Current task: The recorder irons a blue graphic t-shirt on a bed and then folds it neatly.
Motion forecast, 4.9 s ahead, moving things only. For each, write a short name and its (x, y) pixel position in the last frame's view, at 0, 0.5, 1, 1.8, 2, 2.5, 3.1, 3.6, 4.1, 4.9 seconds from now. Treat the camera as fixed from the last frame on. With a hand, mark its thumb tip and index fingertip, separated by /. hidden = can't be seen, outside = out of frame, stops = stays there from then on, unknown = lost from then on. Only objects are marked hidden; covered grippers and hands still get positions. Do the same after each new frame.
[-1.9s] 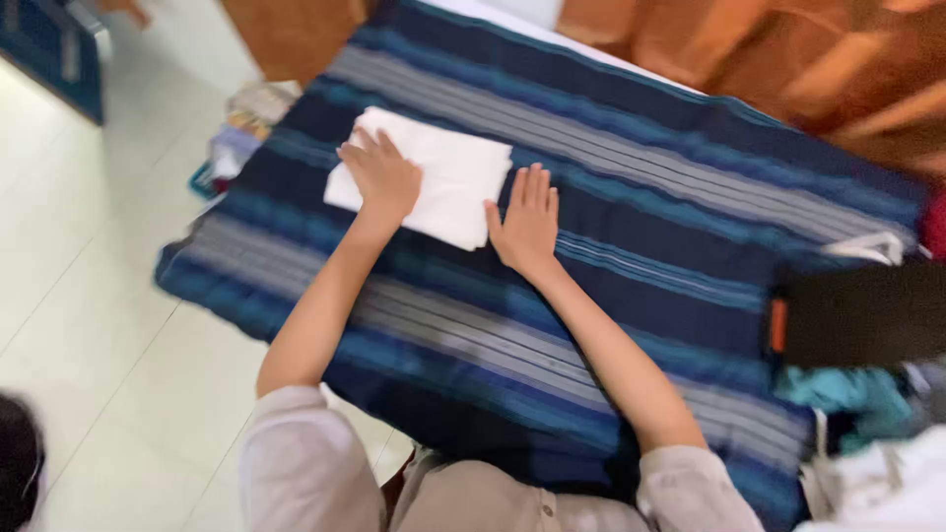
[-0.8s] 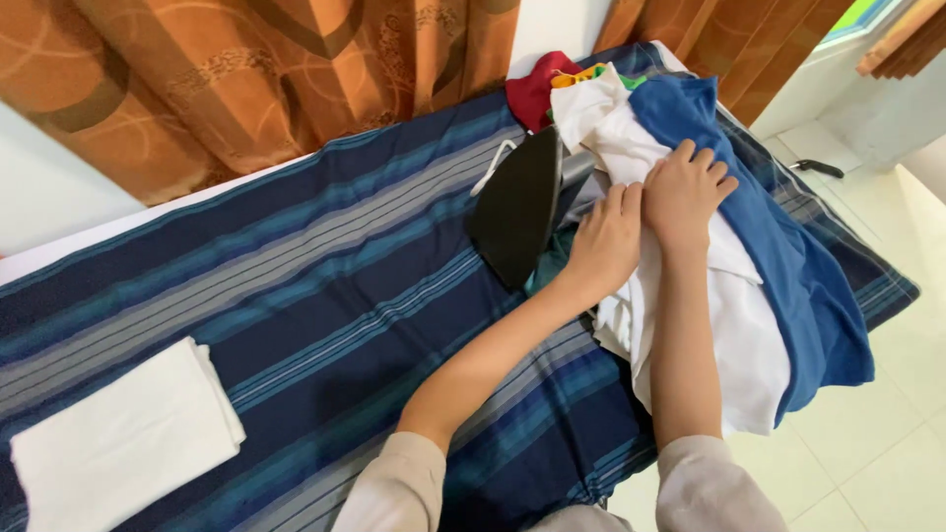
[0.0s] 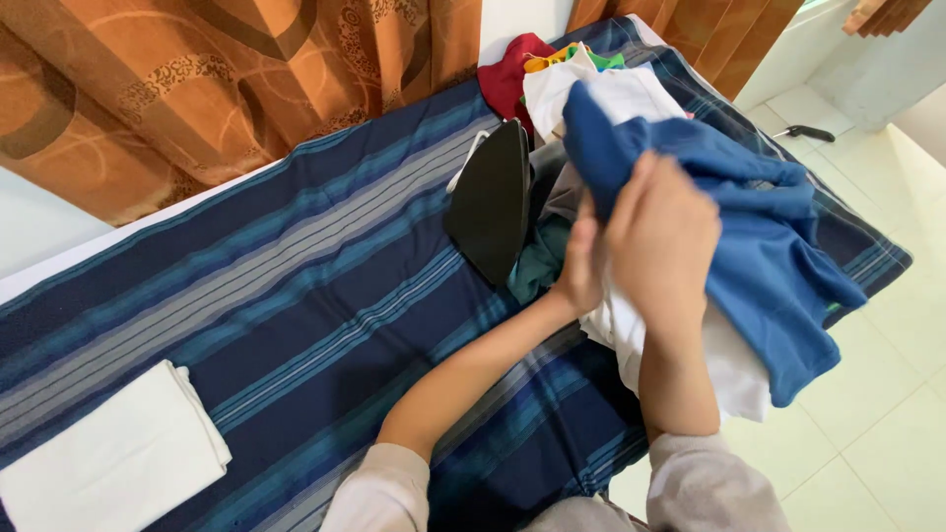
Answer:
blue graphic t-shirt: (739, 236) (702, 251) (423, 343) (351, 390) (339, 372) (375, 439) (334, 414) (317, 391) (317, 324) (329, 346)
left hand: (587, 224)/(610, 168) (548, 227)/(598, 239) (237, 272)/(301, 234) (238, 328)/(250, 318) (219, 312)/(173, 310) (318, 352)/(338, 317) (293, 396)/(239, 349) (241, 379)/(257, 350) (368, 370)/(354, 339) (330, 520)/(319, 452)
right hand: (647, 158)/(651, 186) (563, 284)/(573, 273) (481, 358)/(446, 279) (390, 289)/(375, 304) (424, 236)/(393, 243) (365, 314)/(355, 312) (383, 278)/(371, 292) (403, 310)/(427, 294) (412, 313)/(416, 299) (474, 347)/(460, 350)

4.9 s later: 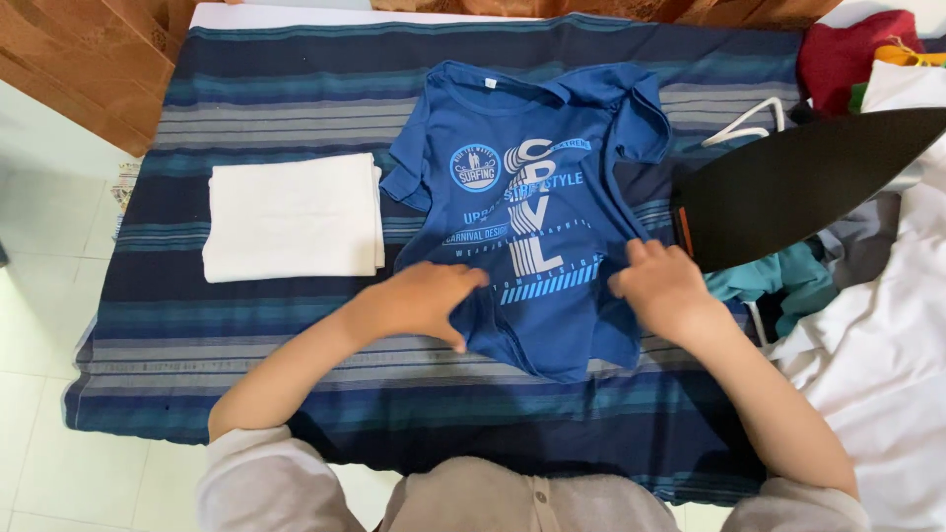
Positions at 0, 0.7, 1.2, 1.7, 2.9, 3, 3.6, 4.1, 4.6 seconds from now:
blue graphic t-shirt: (532, 214) (542, 245) (535, 271) (529, 265) stops
left hand: (448, 353)/(464, 296) (435, 355)/(459, 338) (443, 167)/(438, 145) (416, 80)/(414, 78) (452, 135)/(452, 99) (465, 137)/(464, 99) (465, 127)/(465, 90) stops
right hand: (642, 300)/(624, 294) (669, 379)/(679, 370) (596, 216)/(600, 197) (606, 134)/(619, 120) (621, 111)/(624, 97) (609, 114)/(612, 106) (617, 116)/(640, 94) (562, 149)/(566, 133) (646, 115)/(648, 108)

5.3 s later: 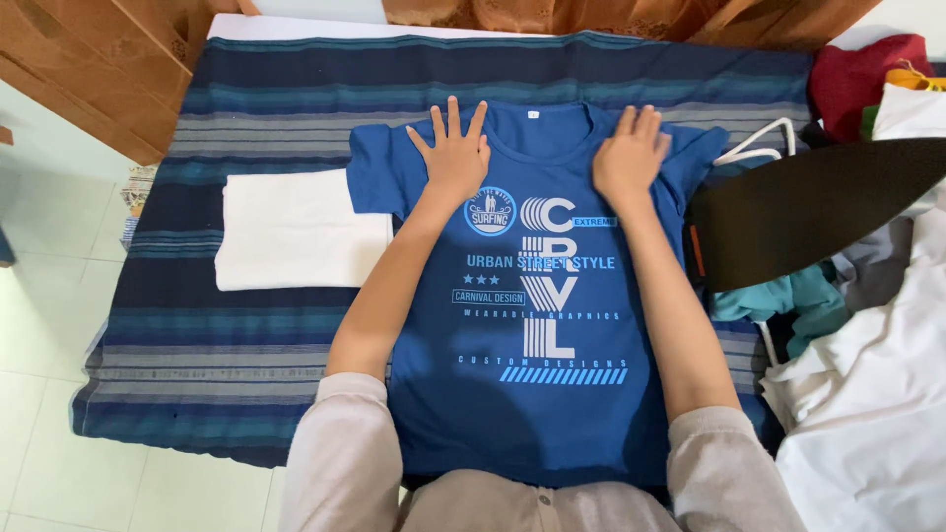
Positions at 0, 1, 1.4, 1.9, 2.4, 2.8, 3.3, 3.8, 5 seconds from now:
corded clothes iron: (809, 210) (809, 210) (809, 210) (809, 210) (788, 220) (802, 216) (589, 286) (568, 248) (597, 191)
left hand: (484, 141)/(483, 103) (539, 290)/(515, 230) (545, 326)/(534, 263) (607, 282)/(591, 218) (597, 261)/(582, 201) (542, 222)/(513, 171) (484, 189)/(496, 157) (476, 181)/(488, 151) (454, 166)/(447, 133)
right hand: (610, 138)/(634, 107) (546, 264)/(580, 214) (546, 300)/(568, 247) (825, 270)/(837, 247) (875, 225)/(906, 201) (845, 188)/(850, 176) (572, 242)/(609, 240) (546, 206)/(574, 214) (590, 144)/(605, 154)

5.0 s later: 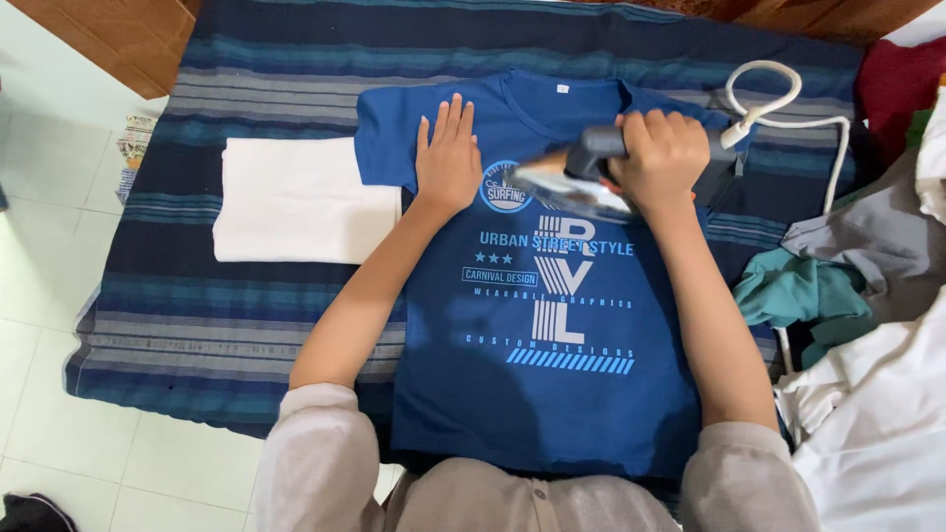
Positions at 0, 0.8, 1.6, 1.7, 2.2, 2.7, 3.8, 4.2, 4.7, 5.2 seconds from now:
corded clothes iron: (621, 173) (621, 168) (624, 126) (620, 125) (620, 114) (631, 159) (608, 238) (593, 293) (610, 176) (580, 268)
right hand: (619, 122)/(635, 134) (631, 105)/(640, 126) (644, 74)/(644, 73) (640, 72)/(638, 76) (643, 57)/(644, 61) (642, 111)/(647, 116) (603, 200)/(623, 210) (583, 261)/(595, 269) (624, 135)/(629, 139) (580, 237)/(590, 239)

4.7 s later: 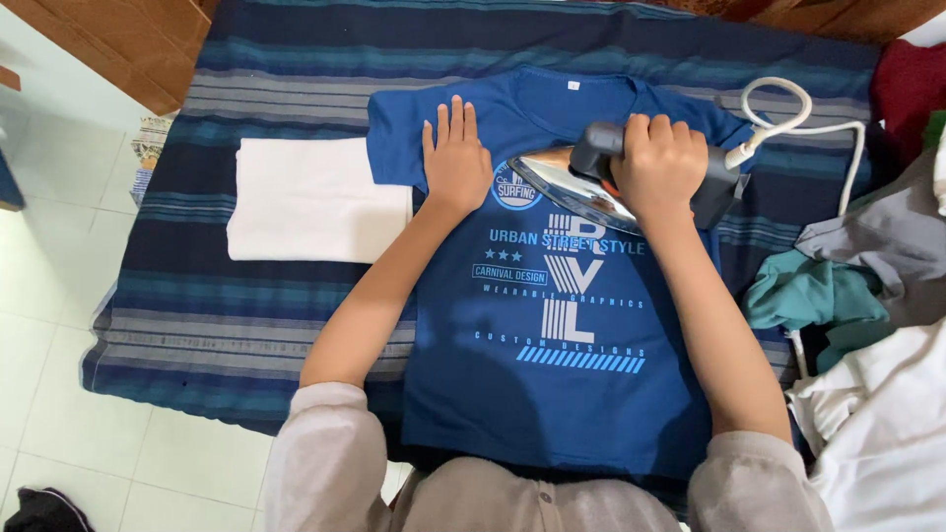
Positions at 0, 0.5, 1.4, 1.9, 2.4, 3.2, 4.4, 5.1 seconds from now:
corded clothes iron: (621, 180) (589, 272) (575, 200) (544, 276) (540, 226) (546, 307) (623, 355) (641, 193)
left hand: (480, 147)/(466, 105) (478, 145)/(471, 104) (465, 123)/(466, 98) (464, 124)/(466, 98) (432, 113)/(438, 87) (438, 125)/(440, 95) (492, 159)/(491, 129) (507, 263)/(475, 207)
right hand: (636, 139)/(641, 143) (590, 240)/(599, 243) (583, 164)/(588, 159) (529, 234)/(537, 236) (539, 198)/(546, 180) (534, 269)/(550, 274) (622, 317)/(634, 322) (653, 139)/(660, 147)

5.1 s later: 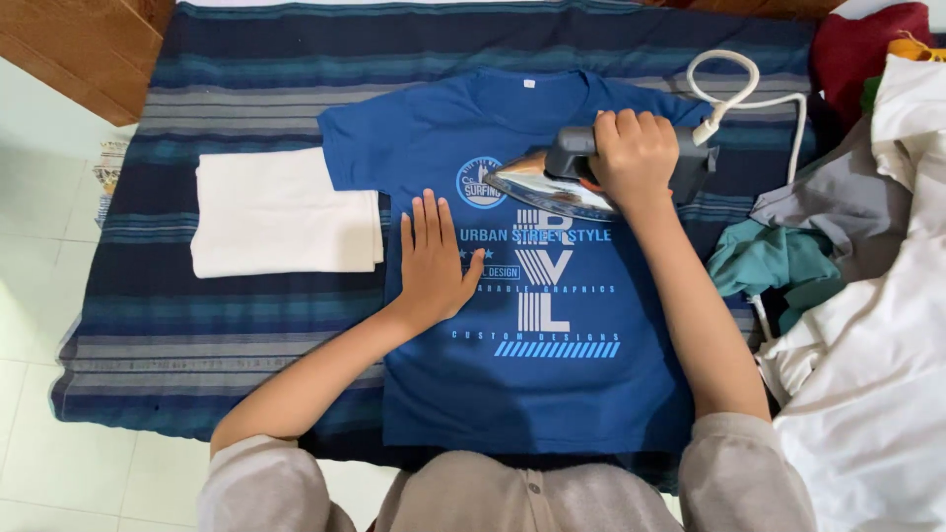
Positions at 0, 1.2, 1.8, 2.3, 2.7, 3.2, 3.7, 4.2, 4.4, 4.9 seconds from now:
blue graphic t-shirt: (535, 263) (535, 263) (535, 263) (529, 249) (525, 231) (538, 243) (533, 252) (532, 255) (532, 255) (532, 244)
corded clothes iron: (599, 173) (608, 170) (605, 143) (607, 134) (608, 118) (586, 252) (578, 227) (592, 240) (589, 241) (589, 251)
left hand: (477, 253)/(440, 201) (485, 263)/(442, 209) (454, 159)/(421, 122) (442, 108)/(391, 77) (436, 93)/(382, 66) (481, 322)/(416, 261) (409, 328)/(385, 322) (435, 340)/(400, 321) (542, 435)/(545, 397) (661, 407)/(659, 398)
right hand: (604, 119)/(611, 126) (604, 120)/(614, 126) (614, 108)/(619, 107) (613, 96)/(618, 94) (629, 78)/(634, 79) (590, 198)/(598, 207) (584, 182)/(590, 180) (589, 199)/(603, 206) (585, 196)/(601, 209) (578, 211)/(591, 216)

